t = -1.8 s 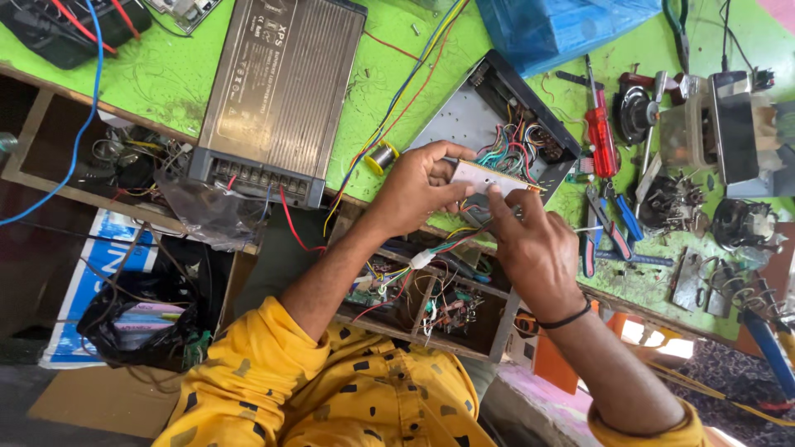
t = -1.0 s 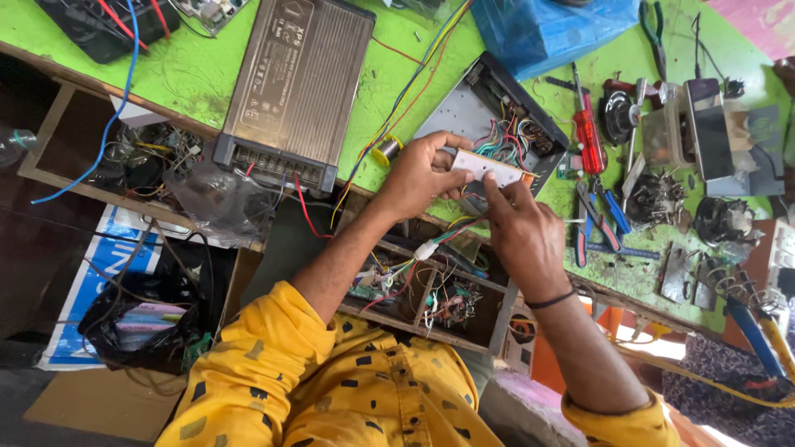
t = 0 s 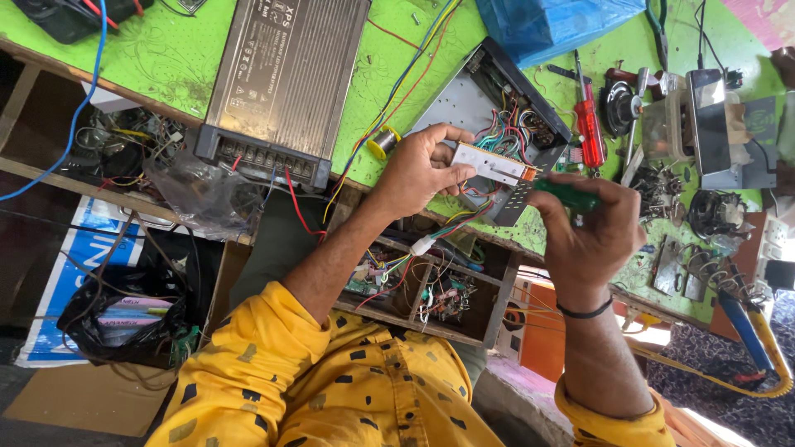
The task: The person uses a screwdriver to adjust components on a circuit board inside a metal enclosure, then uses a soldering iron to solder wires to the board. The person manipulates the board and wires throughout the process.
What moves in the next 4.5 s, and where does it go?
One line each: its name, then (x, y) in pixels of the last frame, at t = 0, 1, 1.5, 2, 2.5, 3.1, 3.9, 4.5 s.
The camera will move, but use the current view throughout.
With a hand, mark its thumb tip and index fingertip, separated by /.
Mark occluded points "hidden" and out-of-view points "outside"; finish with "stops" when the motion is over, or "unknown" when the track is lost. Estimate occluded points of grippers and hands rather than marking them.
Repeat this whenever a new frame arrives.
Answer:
green-handled screwdriver: (547, 187) (495, 190) (455, 187) (484, 177) (482, 186) (537, 175) (598, 298) (554, 246)
circuit board with metal heat sink: (493, 165) (465, 170) (427, 170) (442, 161) (453, 156) (450, 154) (529, 218) (509, 184)
left hand: (481, 171)/(482, 140) (458, 171)/(458, 141) (414, 171)/(417, 141) (426, 166)/(428, 138) (437, 160)/(439, 131) (442, 165)/(429, 126) (532, 229)/(492, 192) (503, 196)/(494, 162)
right hand: (534, 195)/(580, 184) (471, 200)/(518, 201) (446, 199)/(485, 195) (478, 188)/(519, 180) (477, 203)/(498, 187) (547, 189)/(564, 186) (602, 313)/(612, 302) (554, 257)/(567, 245)

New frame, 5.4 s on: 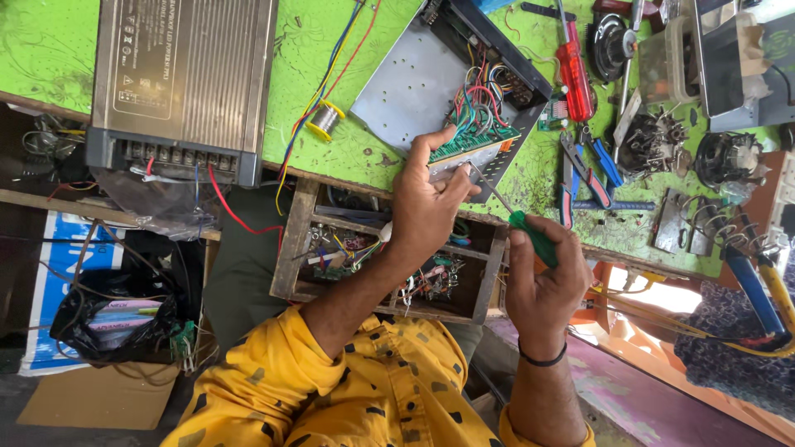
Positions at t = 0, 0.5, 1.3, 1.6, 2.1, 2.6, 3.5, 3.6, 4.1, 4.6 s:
green-handled screwdriver: (517, 219) (515, 219) (507, 220) (502, 222) (535, 212) (497, 225) (491, 216) (491, 216) (496, 212) (497, 210)
circuit board with metal heat sink: (473, 151) (471, 151) (468, 152) (467, 149) (451, 143) stops
left hand: (468, 167)/(455, 132) (467, 167)/(456, 132) (464, 171)/(455, 137) (463, 170)/(453, 136) (445, 164)/(433, 134) (451, 165)/(438, 136) stops
right hand: (519, 230)/(532, 220) (518, 230)/(531, 222) (513, 225)/(520, 222) (508, 231)/(516, 225) (532, 235)/(544, 215) (497, 243)/(515, 227) (489, 232)/(503, 217) (489, 232)/(505, 219) (507, 236)/(521, 223) (511, 222)/(524, 229)

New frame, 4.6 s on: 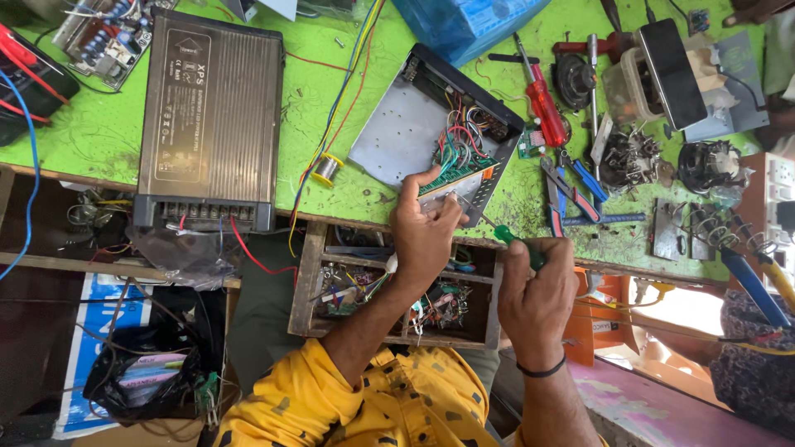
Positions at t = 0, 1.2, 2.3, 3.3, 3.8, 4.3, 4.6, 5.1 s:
green-handled screwdriver: (502, 232) (492, 239) (471, 208) (461, 219) (538, 253) (498, 241) (497, 244) (492, 244)
left hand: (456, 197)/(443, 173) (454, 199)/(441, 173) (435, 197)/(431, 157) (433, 197)/(430, 161) (448, 195)/(437, 169) (451, 203)/(433, 170) stops
right hand: (516, 241)/(530, 247) (502, 253)/(511, 241) (459, 196)/(467, 157) (452, 201)/(452, 175) (537, 266)/(575, 259) (502, 254)/(506, 255) (500, 259)/(500, 262) (496, 259)/(493, 260)

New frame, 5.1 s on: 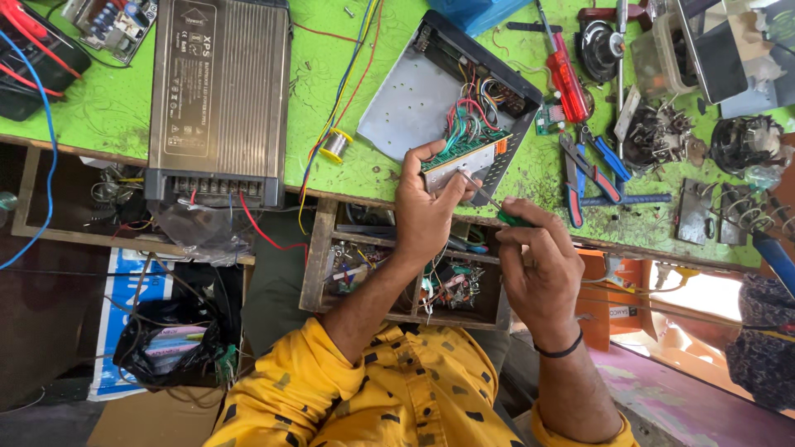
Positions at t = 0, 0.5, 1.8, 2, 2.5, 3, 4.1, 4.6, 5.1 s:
green-handled screwdriver: (504, 216) (505, 213) (508, 202) (507, 205) (502, 203) (500, 202) (489, 205) (492, 202) (495, 201)
right hand: (508, 232)/(505, 232) (504, 223)/(525, 209) (515, 212)/(539, 206) (511, 214)/(536, 207) (513, 212)/(530, 206) (507, 212)/(524, 205) (492, 215)/(520, 226) (502, 214)/(525, 207) (503, 213)/(528, 211)

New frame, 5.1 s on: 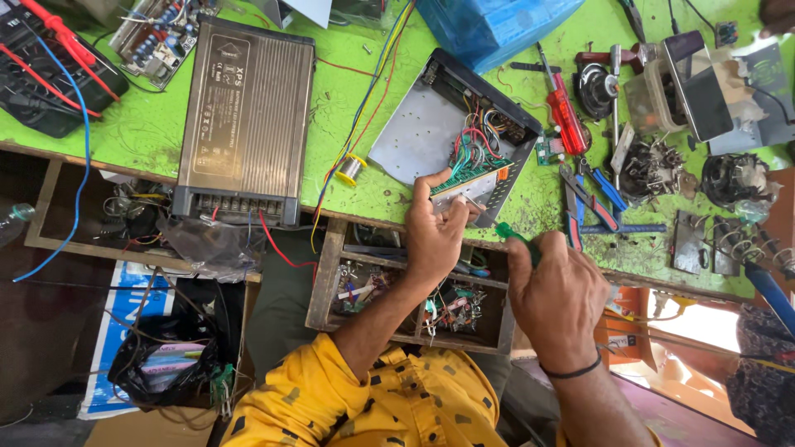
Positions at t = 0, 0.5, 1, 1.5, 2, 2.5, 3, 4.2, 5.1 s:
green-handled screwdriver: (503, 230) (482, 225) (521, 228) (537, 224) (532, 222) (515, 209) (511, 202) (523, 245) (451, 247)
circuit board with metal heat sink: (470, 184) (463, 183) (452, 186) (465, 183) (465, 184) (462, 185) (458, 185) (462, 185) (449, 184)
left hand: (461, 198)/(453, 174) (456, 196)/(448, 171) (460, 202)/(437, 175) (465, 197)/(445, 174) (465, 197)/(443, 175) (462, 199)/(442, 177) (457, 199)/(437, 178) (441, 201)/(426, 173) (435, 200)/(433, 175)
right hand: (511, 242)/(534, 240) (489, 250)/(505, 232) (511, 239)/(523, 230) (535, 234)/(542, 211) (530, 234)/(535, 212) (535, 236)/(530, 207) (539, 227)/(526, 194) (518, 264)/(531, 236) (462, 283)/(441, 240)

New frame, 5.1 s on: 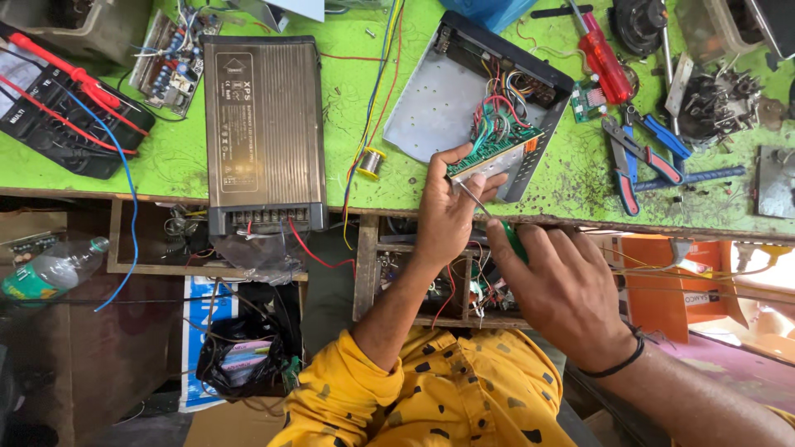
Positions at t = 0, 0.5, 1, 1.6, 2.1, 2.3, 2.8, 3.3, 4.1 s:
green-handled screwdriver: (503, 226) (486, 214) (565, 216) (618, 190) (571, 157) (566, 154) stops
circuit board with metal heat sink: (492, 158) (491, 160) (491, 159) (497, 159) (490, 99) stops
left hand: (478, 176)/(472, 150) (477, 174)/(472, 147) (486, 173)/(472, 147) (468, 196)/(440, 141) (438, 95)/(411, 112) (434, 102)/(409, 114) (467, 116)/(439, 84) (465, 110)/(426, 98) (433, 114)/(415, 93)
right hand: (520, 264)/(491, 221) (503, 249)/(495, 218) (561, 233)/(574, 212) (614, 207)/(624, 179) (562, 184)/(577, 154) (560, 184)/(575, 154) (557, 184)/(573, 160) stops

